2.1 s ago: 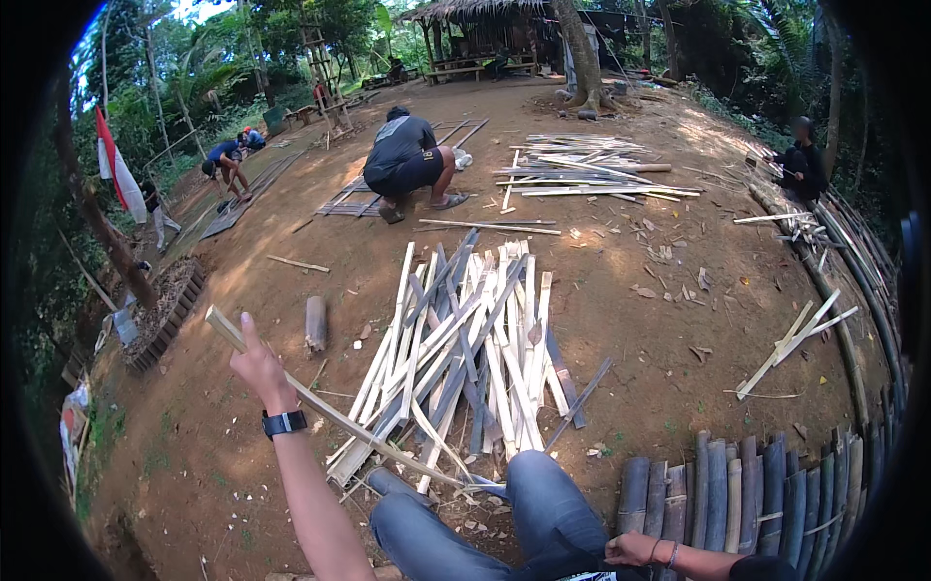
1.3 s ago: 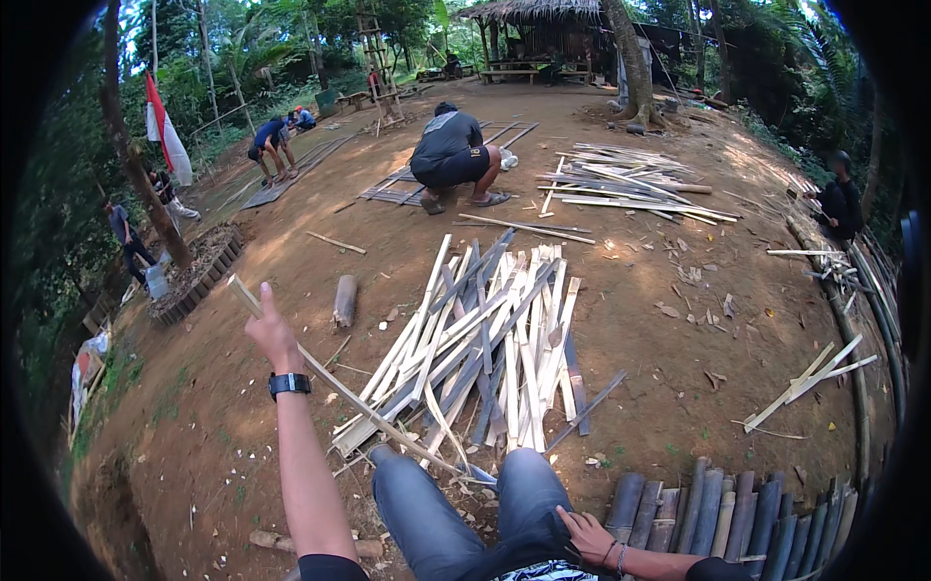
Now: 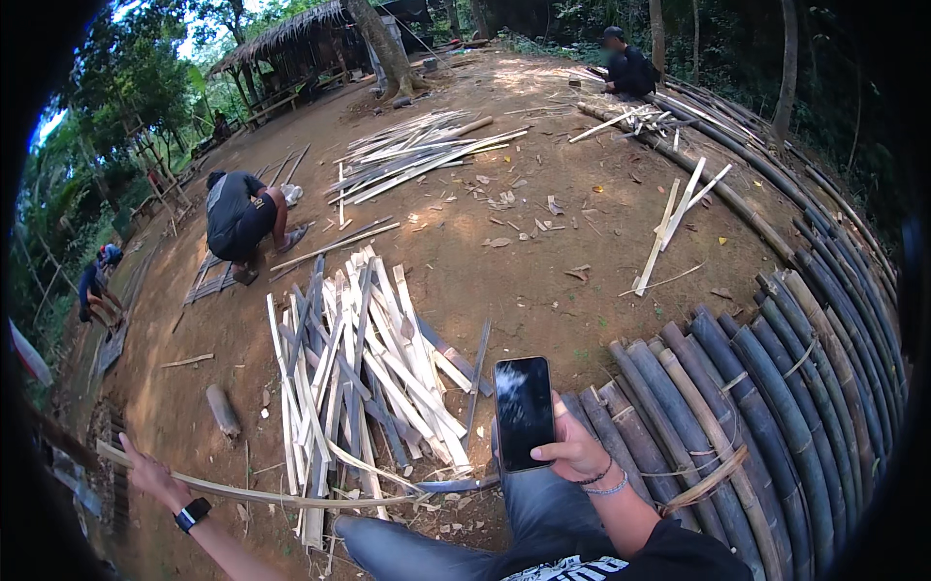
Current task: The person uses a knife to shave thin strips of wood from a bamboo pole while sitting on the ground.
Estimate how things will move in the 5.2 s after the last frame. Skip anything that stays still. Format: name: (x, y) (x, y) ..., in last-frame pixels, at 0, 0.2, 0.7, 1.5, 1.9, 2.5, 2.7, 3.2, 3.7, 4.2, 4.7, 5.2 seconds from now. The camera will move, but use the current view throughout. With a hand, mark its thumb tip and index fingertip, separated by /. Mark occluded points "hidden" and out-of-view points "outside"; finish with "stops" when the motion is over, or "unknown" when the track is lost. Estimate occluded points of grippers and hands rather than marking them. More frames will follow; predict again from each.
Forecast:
long split bamboo strip: (262, 495) (256, 497) (255, 503) (237, 496) (213, 503) (253, 559) (267, 563) (244, 550) (230, 527) (220, 523) outside outside
long knife with wooden handle: (463, 485) (463, 485) (463, 485) (463, 485) (463, 485) (463, 485) (463, 485) (463, 485) (463, 485) (463, 485) (449, 487) (444, 485)
black smartphone: (524, 414) (508, 415) (491, 429) (558, 497) (598, 505) hidden hidden hidden hidden hidden hidden hidden
left hand: (121, 436)/(144, 463) (119, 435)/(142, 465) (116, 443)/(142, 474) (120, 436)/(146, 468) (139, 468)/(165, 489) (224, 562)/(238, 554) (242, 567)/(252, 558) (214, 554)/(232, 548) (195, 527)/(215, 522) (167, 530)/(185, 519) unknown
right hand: (530, 452)/(527, 384) (513, 430)/(514, 386) (500, 457)/(498, 402) (563, 520)/(568, 482) (612, 524)/(593, 495) unknown

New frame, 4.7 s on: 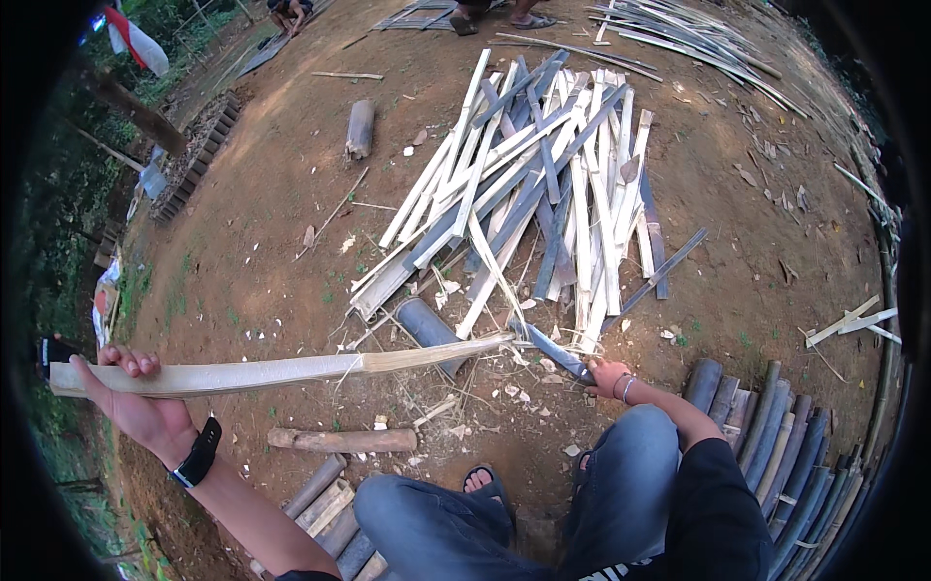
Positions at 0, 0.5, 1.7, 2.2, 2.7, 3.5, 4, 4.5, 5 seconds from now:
long split bamboo strip: (298, 370) (302, 470) hidden (349, 418) (331, 456) (326, 458) (335, 428) (337, 426) (344, 405)
long knife with wooden handle: (560, 356) (564, 355) (629, 317) (679, 306) (450, 458) (492, 418) (462, 427) (446, 411) (548, 388)
left hand: (80, 364)/(110, 357) (133, 532)/(159, 529) unknown
right hand: (589, 390)/(593, 364) (602, 375)/(620, 357) (649, 340)/(680, 341) (684, 344)/(702, 366) (488, 499)/(514, 489) (498, 460)/(515, 461) (481, 469)/(490, 466) (494, 458)/(500, 451) (530, 431)/(536, 433)

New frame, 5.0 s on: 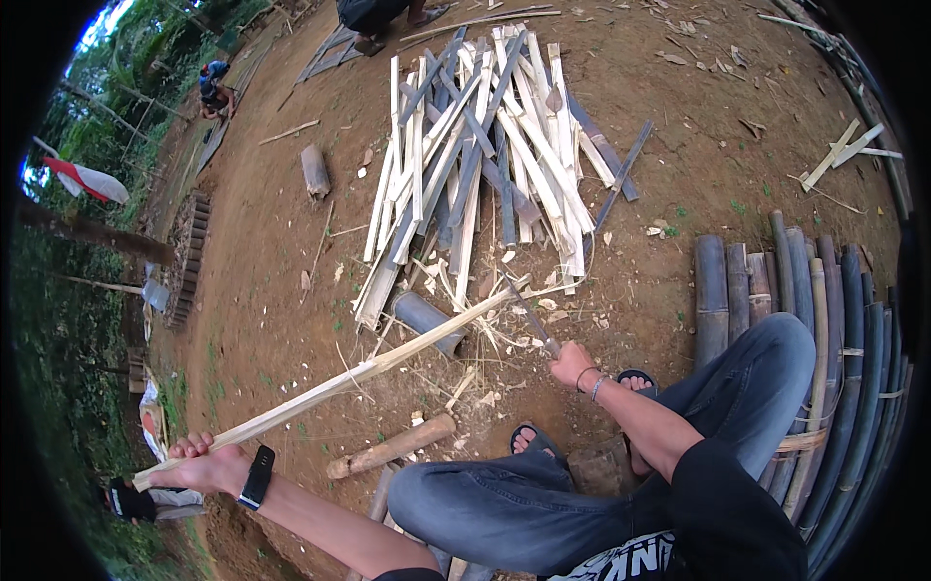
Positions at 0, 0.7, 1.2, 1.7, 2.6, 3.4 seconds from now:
long split bamboo strip: (335, 386) (335, 396) (335, 402) (332, 399) (326, 409) (338, 420)
long knife with wooden handle: (535, 321) (487, 346) (476, 356) (467, 361) (475, 370) (474, 362)
left hand: (146, 485)/(176, 455) (156, 509)/(183, 475) (159, 515)/(185, 479) (153, 504)/(180, 469) (155, 524)/(187, 490) (173, 538)/(209, 519)
right hand: (542, 373)/(551, 373) (523, 389)/(529, 386) (502, 406)/(509, 405) (508, 397)/(514, 393) (518, 404)/(519, 398) (525, 399)/(523, 389)

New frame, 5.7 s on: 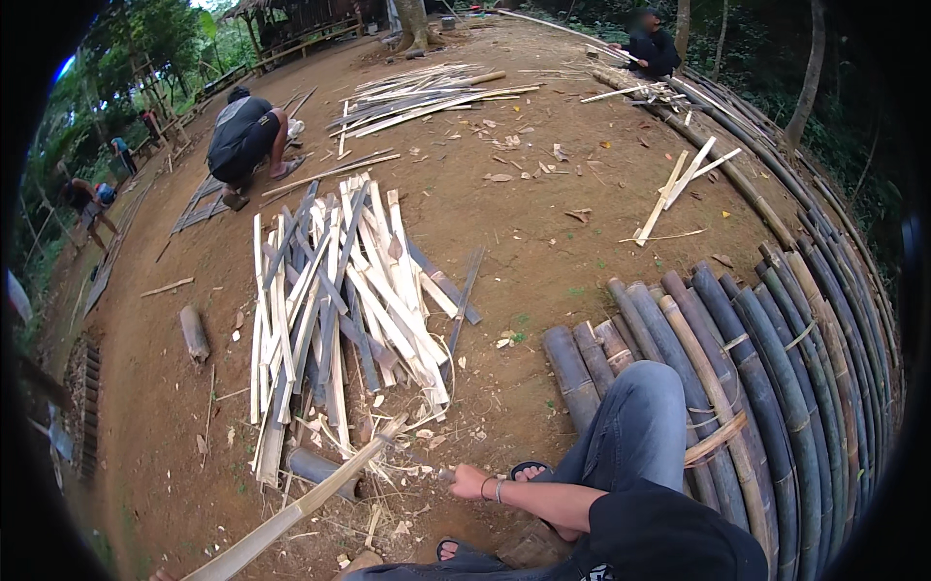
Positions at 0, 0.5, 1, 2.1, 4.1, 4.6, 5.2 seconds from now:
long split bamboo strip: hidden (270, 539) (272, 557) (262, 549) (253, 528) (256, 532) (250, 527)
long knife with wooden handle: (422, 471) (418, 456) (389, 473) (405, 456) (409, 453) (387, 484) (400, 466)
right hand: (452, 491)/(460, 488) (448, 487)/(457, 482) (428, 500)/(435, 498) (443, 487)/(450, 484) (443, 490)/(450, 488) (440, 495)/(445, 490) (448, 488)/(454, 486)

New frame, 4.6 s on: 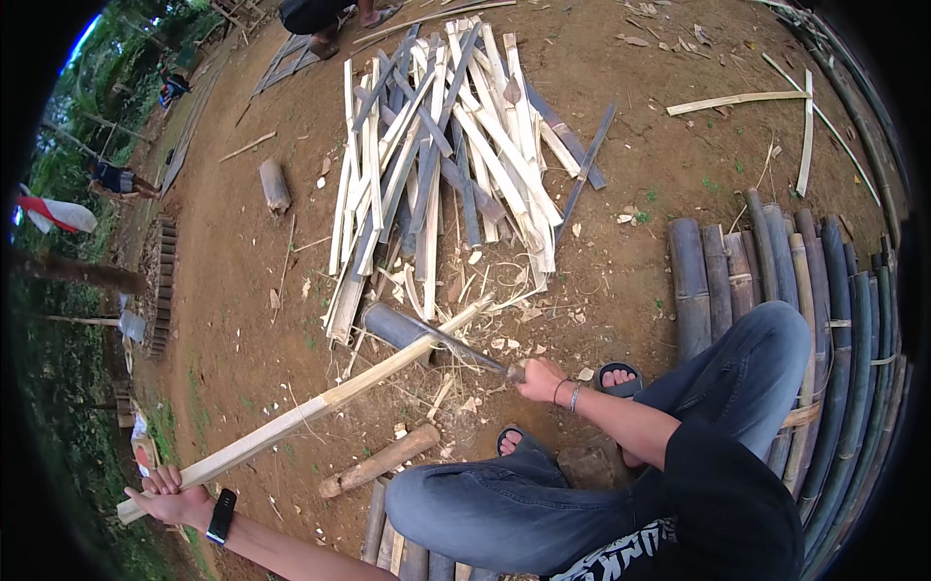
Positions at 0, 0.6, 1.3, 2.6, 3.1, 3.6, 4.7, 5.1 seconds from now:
long split bamboo strip: (310, 408) (305, 400) (300, 401) (301, 399) (305, 395) (298, 395) (332, 457) (331, 448)
long knife with wooden handle: (468, 352) (487, 333) (497, 327) (476, 346) (514, 319) (513, 326) (538, 315) (546, 169)
left hand: (125, 487)/(152, 490) (125, 471)/(150, 474) (123, 472)/(147, 473) (116, 468)/(141, 469) (116, 466)/(141, 466) (118, 465)/(143, 468) (205, 577)/(223, 562) (188, 575)/(196, 552)
right hand: (522, 375)/(528, 370) (533, 369)/(540, 367) (524, 375)/(533, 375) (528, 383)/(536, 379) (530, 363)/(535, 360) (538, 370)/(548, 370) (598, 348)/(620, 323) (596, 247)/(623, 236)

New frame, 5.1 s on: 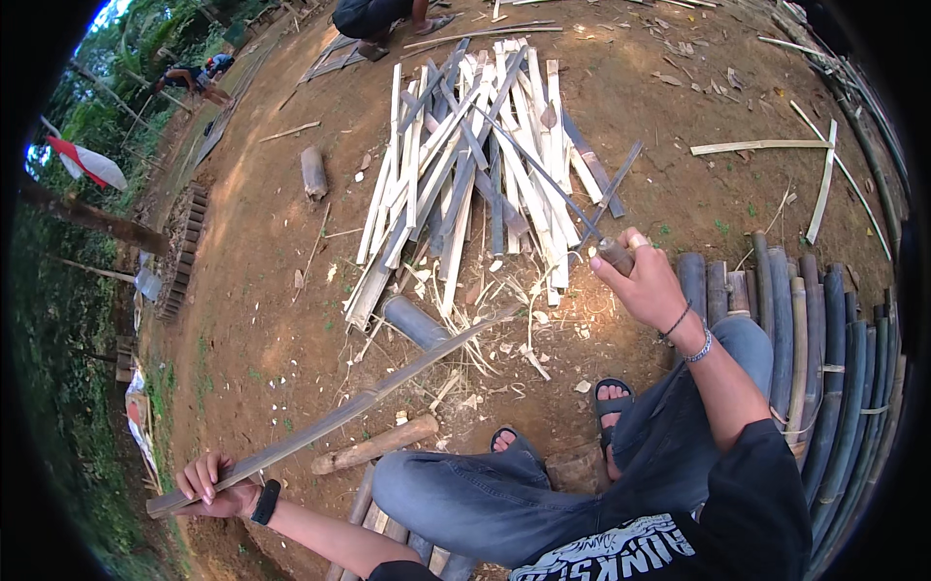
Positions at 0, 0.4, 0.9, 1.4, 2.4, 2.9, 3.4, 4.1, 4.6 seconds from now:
long split bamboo strip: (342, 414) (357, 409) (305, 385) (258, 331) (287, 424) (298, 427) (304, 422) (312, 425) (312, 420)
long knife with wooden handle: (560, 193) (512, 209) (483, 220) (504, 203) (437, 375) (453, 366) (411, 396) (430, 369) (471, 364)
left hand: (178, 514)/(193, 492) (200, 519)/(205, 479) (148, 444)/(166, 411) (129, 360)/(137, 311) (194, 496)/(193, 467) (198, 507)/(201, 474) (194, 515)/(197, 475) (199, 527)/(202, 481) (191, 526)/(197, 478)
right hand: (595, 262)/(620, 256) (568, 274)/(593, 262) (541, 278)/(565, 277) (562, 268)/(582, 271) (472, 415)/(488, 408) (481, 402)/(502, 403) (460, 440)/(480, 435) (461, 413)/(481, 418) (488, 395)/(506, 402)

